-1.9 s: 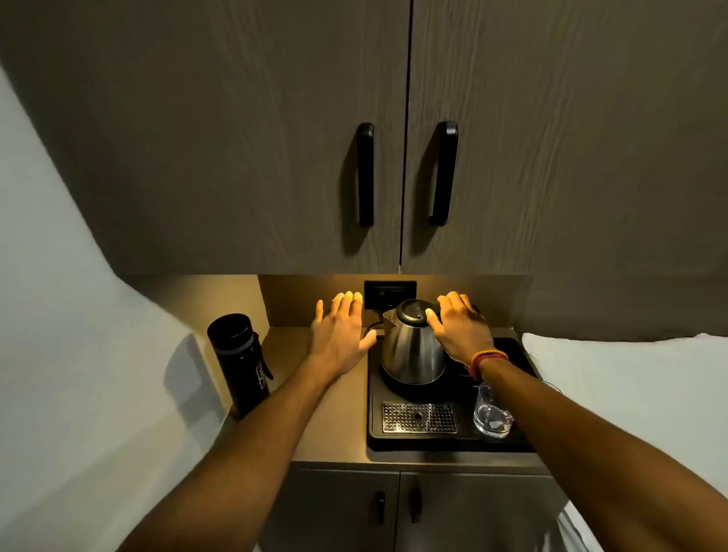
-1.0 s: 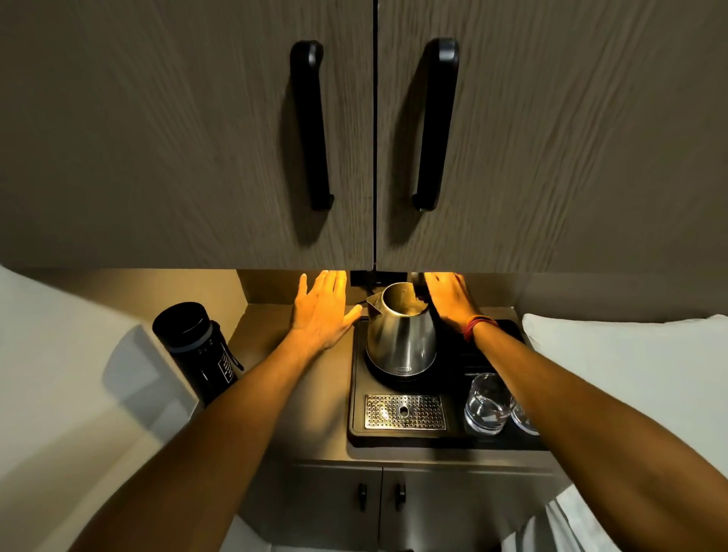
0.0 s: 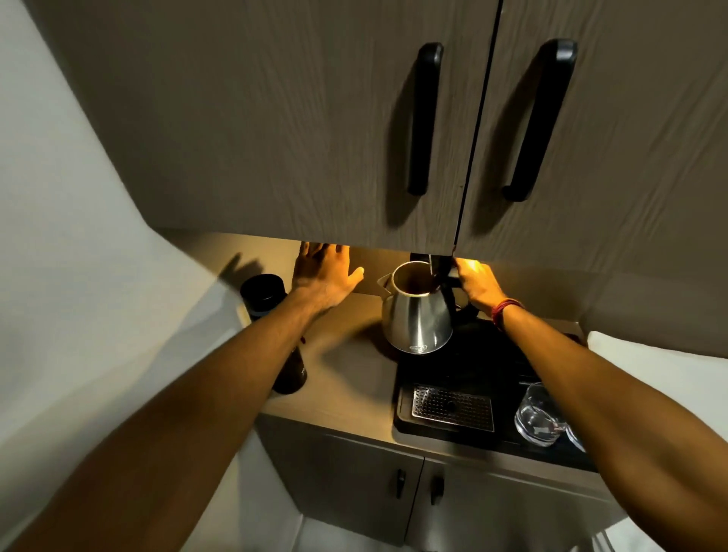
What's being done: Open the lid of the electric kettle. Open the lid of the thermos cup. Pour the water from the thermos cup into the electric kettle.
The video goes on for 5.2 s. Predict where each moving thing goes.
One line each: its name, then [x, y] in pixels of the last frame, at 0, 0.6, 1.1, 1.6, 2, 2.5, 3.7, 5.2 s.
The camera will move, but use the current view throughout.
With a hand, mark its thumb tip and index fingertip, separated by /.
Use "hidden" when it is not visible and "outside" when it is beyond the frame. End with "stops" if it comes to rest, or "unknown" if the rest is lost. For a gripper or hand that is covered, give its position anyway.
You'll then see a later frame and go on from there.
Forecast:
stainless steel electric kettle: [416, 310] [353, 329] [356, 334] stops
black thermos cup body: [278, 345] [278, 345] [278, 345] [278, 345] [278, 345] [278, 345] [285, 343] [281, 323]
round black thermos cap: [263, 293] [267, 289] [271, 287] [267, 286] [347, 353] [340, 398] [339, 407] [339, 407]
left hand: [359, 267]/[338, 244] [293, 272]/[268, 254] [291, 295]/[276, 269] [285, 283]/[252, 260] [358, 367]/[342, 336] [344, 399]/[328, 370] [306, 340]/[281, 316] [322, 332]/[305, 296]
right hand: [448, 275]/[445, 275] [386, 281]/[384, 269] [387, 283]/[403, 265] [384, 292]/[398, 274] [389, 309]/[389, 280] [389, 313]/[384, 282] [390, 309]/[381, 279] [384, 298]/[386, 281]

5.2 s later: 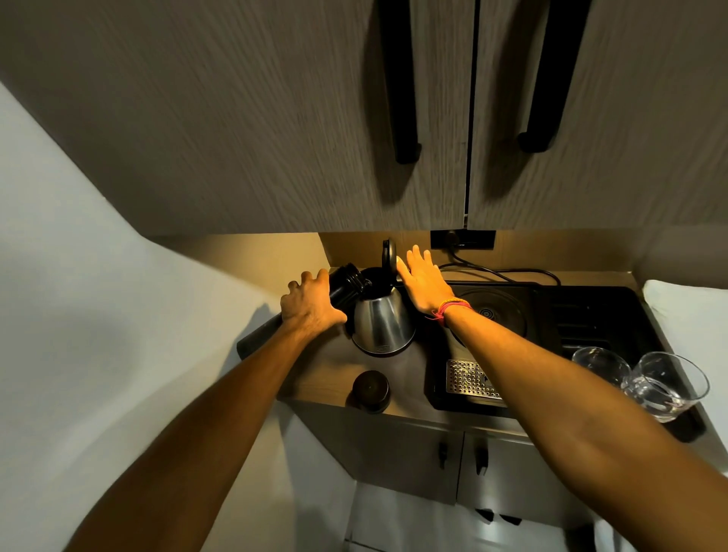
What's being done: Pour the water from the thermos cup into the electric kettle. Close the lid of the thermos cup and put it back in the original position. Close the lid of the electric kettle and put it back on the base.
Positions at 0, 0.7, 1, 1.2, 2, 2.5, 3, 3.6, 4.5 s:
round black thermos cap: [371, 389] [371, 389] [371, 389] [371, 389] [371, 389] [371, 389] [371, 389] [307, 273] [277, 281]
left hand: [343, 318]/[322, 283] [344, 319]/[322, 284] [342, 318]/[320, 284] [345, 317]/[320, 283] [322, 321]/[293, 300] [319, 323]/[289, 301] [322, 360]/[290, 332] [310, 328]/[279, 306] [316, 345]/[283, 336]
right hand: [404, 275]/[405, 255] [407, 282]/[398, 255] [407, 282]/[400, 255] [408, 283]/[399, 256] [386, 281]/[382, 257] [361, 280]/[361, 259] [341, 350]/[346, 333] [285, 298]/[290, 262] [309, 285]/[325, 244]

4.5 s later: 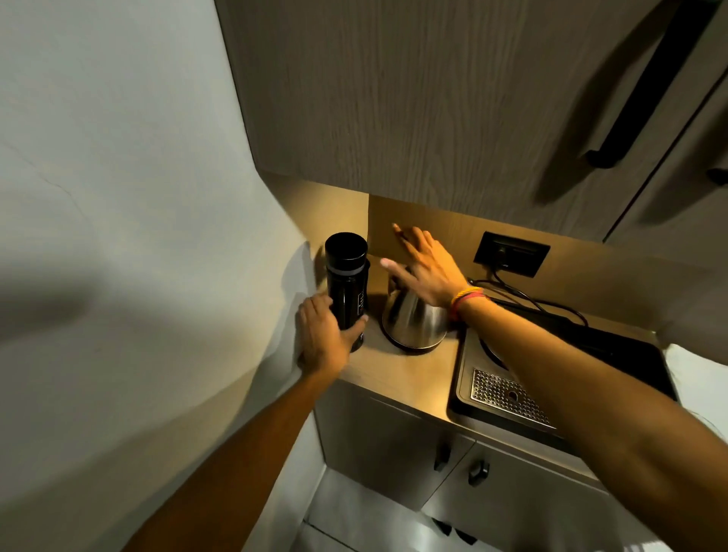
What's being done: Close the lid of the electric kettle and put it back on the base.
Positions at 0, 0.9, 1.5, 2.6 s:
stainless steel electric kettle: [415, 311] [421, 308] [505, 296] [551, 323]
left hand: [365, 321]/[334, 304] [442, 311]/[413, 268] [540, 299]/[500, 249] [574, 318]/[539, 262]
right hand: [383, 261]/[400, 227] [470, 293]/[468, 284] [565, 286]/[565, 275] [600, 328]/[627, 296]

